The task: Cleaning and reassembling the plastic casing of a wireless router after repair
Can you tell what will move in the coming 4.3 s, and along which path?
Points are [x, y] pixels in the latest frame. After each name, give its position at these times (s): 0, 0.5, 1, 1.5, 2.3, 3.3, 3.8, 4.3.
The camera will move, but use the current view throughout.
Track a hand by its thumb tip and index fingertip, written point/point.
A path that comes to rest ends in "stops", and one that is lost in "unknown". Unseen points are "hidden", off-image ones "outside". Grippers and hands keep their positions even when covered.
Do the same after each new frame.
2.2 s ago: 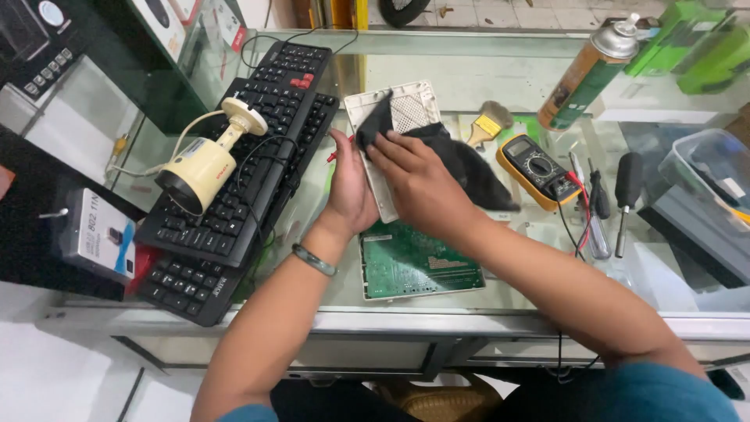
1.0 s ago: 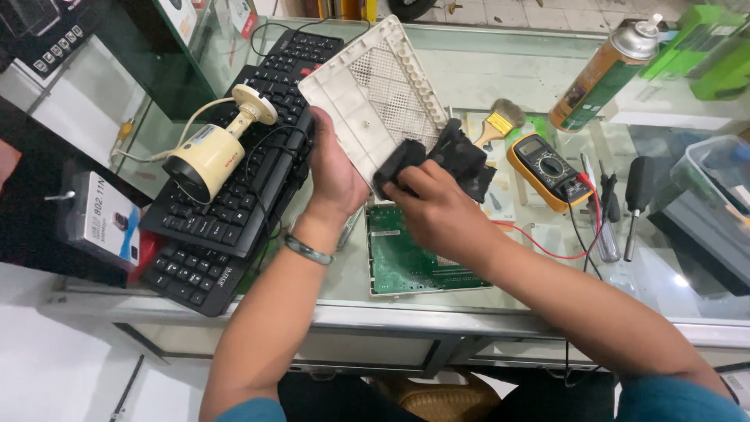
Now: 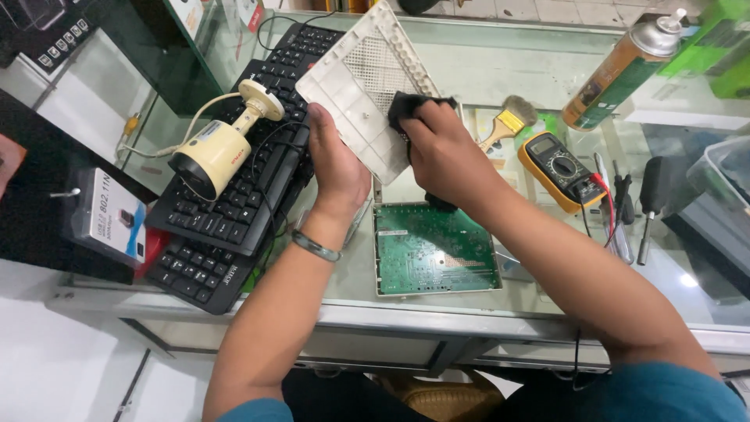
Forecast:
cream vented router cover: [370, 91] [400, 116] [402, 113] [398, 109] [373, 95] [382, 97] [382, 100] [374, 95]
black cleaning cloth: [412, 114] [394, 97] [398, 97] [397, 114] [404, 151] [380, 159] [393, 70] [625, 113]
left hand: [308, 109]/[330, 83] [349, 109]/[371, 90] [346, 107]/[371, 89] [335, 103]/[356, 86] [305, 106]/[320, 88] [317, 107]/[334, 88] [320, 109]/[343, 88] [305, 108]/[313, 91]
right hand: [420, 135]/[402, 123] [397, 130]/[382, 123] [409, 130]/[389, 127] [407, 141]/[391, 140] [420, 166]/[410, 157] [410, 180]/[395, 176] [405, 80]/[415, 73] [713, 81]/[718, 90]

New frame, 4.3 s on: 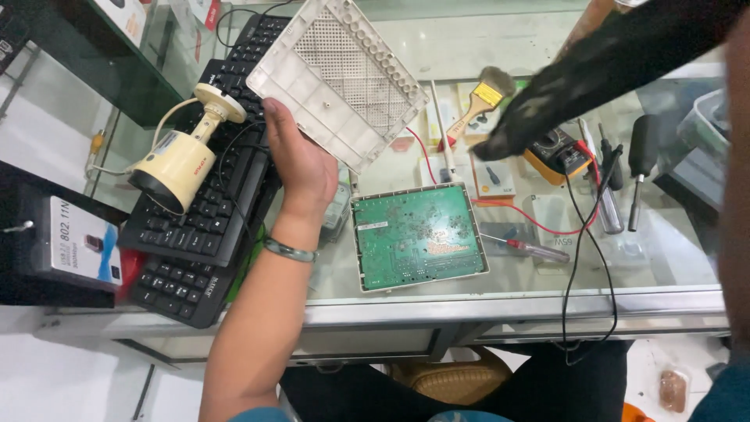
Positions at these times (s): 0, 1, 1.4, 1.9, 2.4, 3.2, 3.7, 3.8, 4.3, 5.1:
cream vented router cover: [337, 82] [462, 114] [460, 104] [444, 132] [433, 149] [444, 197] [447, 203] [448, 204] [445, 200] [445, 207]
black cleaning cloth: [609, 70] [652, 151] stops
router body with green circuit board and antennas: [420, 238] [420, 238] [435, 230] [464, 228] stops
left hand: [264, 105]/[274, 85] [348, 127]/[329, 132] [367, 172]/[348, 179] [328, 105]/[348, 128] [367, 129]/[364, 122] [381, 179]/[375, 173] [383, 188]/[374, 184] [383, 189]/[374, 185] [380, 172]/[376, 181] [381, 182]/[379, 189]
right hand: [701, 24]/[707, 34] [550, 120]/[506, 137] [534, 140]/[500, 146] [487, 191]/[477, 161] [504, 202]/[504, 104] [494, 187]/[490, 133] [492, 184]/[487, 139] [492, 185]/[487, 139] [491, 182]/[490, 139] [485, 183]/[484, 148]

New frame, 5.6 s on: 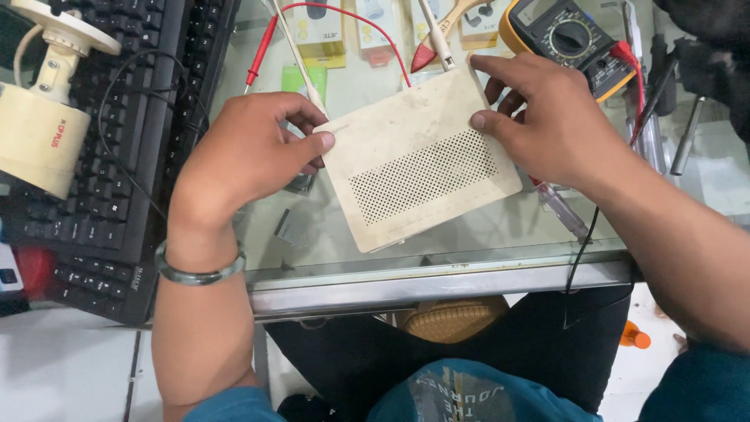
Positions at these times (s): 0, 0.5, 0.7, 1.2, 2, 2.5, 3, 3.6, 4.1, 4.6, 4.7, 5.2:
cream vented router cover: [417, 158] [423, 146] [428, 141] [390, 116] [480, 21] [406, 111] [416, 140] [419, 152] stops
left hand: [325, 139]/[324, 137] [325, 117]/[325, 113] [326, 116]/[327, 114] [279, 37]/[288, 29] [387, 113]/[375, 34] [299, 55]/[327, 52] [333, 97]/[346, 86] [337, 116]/[350, 105] [338, 115]/[343, 109] [340, 117]/[344, 111] [340, 118]/[346, 112] [343, 127]/[349, 114]
right hand: [476, 117]/[475, 60] [495, 95]/[484, 48] [497, 90]/[488, 47] [492, 89]/[485, 29] [528, 60]/[593, 4] [553, 37]/outside [484, 114]/[476, 34] [483, 128]/[472, 47] [480, 125]/[470, 47] [480, 124]/[470, 47] [481, 124]/[470, 48] [480, 127]/[470, 60]

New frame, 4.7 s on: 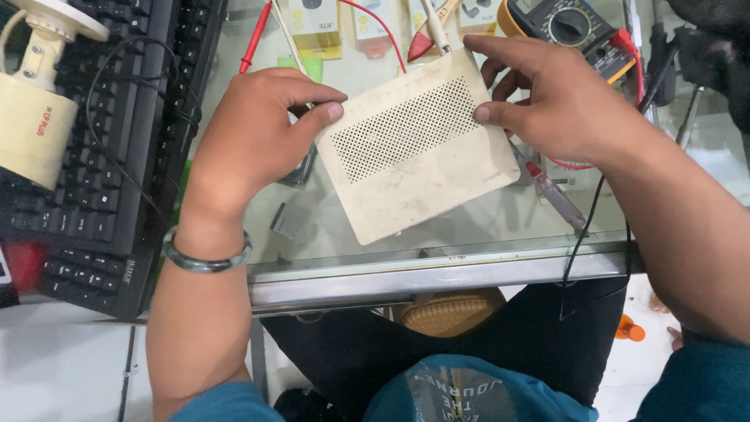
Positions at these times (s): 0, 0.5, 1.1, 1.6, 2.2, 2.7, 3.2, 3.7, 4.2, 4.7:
cream vented router cover: [416, 145] [417, 148] [418, 149] [414, 133] [411, 71] [419, 101] [414, 117] [426, 111] [449, 123] [392, 75]
router body with green circuit board and antennas: [422, 220] [422, 220] [422, 220] [414, 136] [413, 28] [423, 79] [417, 104] [427, 95] [462, 104] [398, 76]
left hand: [335, 108]/[341, 102] [339, 118]/[345, 105] [330, 122]/[314, 119] [349, 126]/[318, 115] [337, 79]/[312, 21] [385, 116]/[352, 56] [369, 148]/[343, 84] [370, 144]/[351, 92] [384, 158]/[367, 94] [296, 31]/[324, 25]
right hand: [479, 116]/[468, 38] [478, 118]/[467, 49] [482, 110]/[483, 61] [472, 107]/[487, 94] [475, 76]/[484, 23] [469, 98]/[478, 36] [471, 120]/[488, 71] [481, 112]/[493, 66] [461, 125]/[510, 72] [479, 41]/[462, 91]

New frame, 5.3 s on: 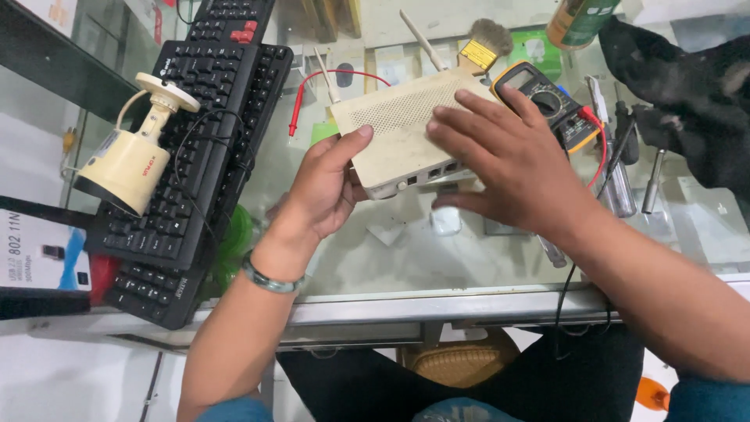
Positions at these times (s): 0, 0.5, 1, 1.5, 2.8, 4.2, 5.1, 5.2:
cream vented router cover: [416, 124] [419, 128] [419, 139] [428, 150] [436, 153] [428, 87] [425, 145] [425, 140]
router body with green circuit board and antennas: [420, 147] [423, 151] [422, 161] [422, 173] [437, 183] [426, 108] [424, 165] [423, 162]
left hand: [370, 132]/[389, 129] [406, 239]/[398, 127] [405, 202]/[419, 173] [384, 162]/[386, 146] [412, 186]/[407, 167] [415, 189]/[425, 180] [398, 183]/[379, 143] [391, 189]/[363, 127]
right hand: [448, 195]/[442, 123] [456, 155]/[445, 136] [453, 175]/[442, 150] [479, 161]/[471, 145] [450, 206]/[435, 177] [480, 134]/[485, 100] [492, 168]/[492, 126] [492, 169]/[494, 128]

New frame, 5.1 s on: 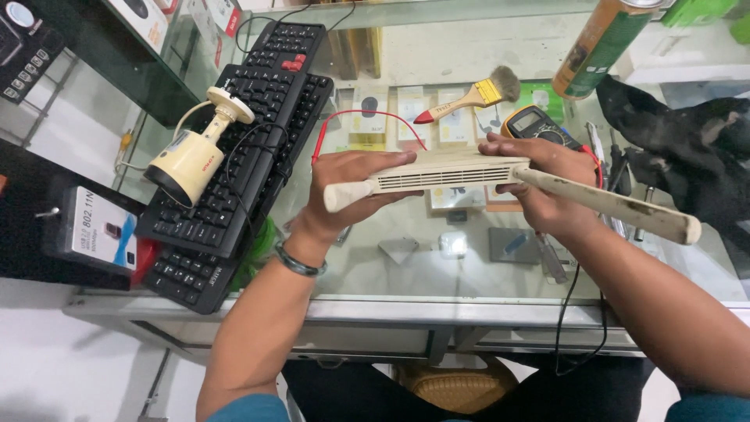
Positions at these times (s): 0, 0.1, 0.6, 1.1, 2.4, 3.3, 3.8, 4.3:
cream vented router cover: [448, 161] [448, 156] [447, 169] [450, 183] [446, 195] hidden hidden hidden
router body with green circuit board and antennas: [445, 177] [445, 174] [447, 186] [450, 206] [446, 211] [441, 163] [445, 155] [440, 162]
left hand: [422, 191]/[411, 156] [417, 195]/[400, 142] [415, 188]/[401, 166] [410, 199]/[407, 179] [426, 226]/[445, 194] [405, 153]/[405, 165] [405, 151]/[411, 154] [404, 155]/[414, 164]
right hand: [502, 183]/[502, 150] [502, 183]/[504, 152] [473, 199]/[473, 152] [489, 203]/[471, 166] [468, 225]/[459, 195] [481, 169]/[468, 149] [534, 123]/[502, 135] [448, 196]/[448, 171]

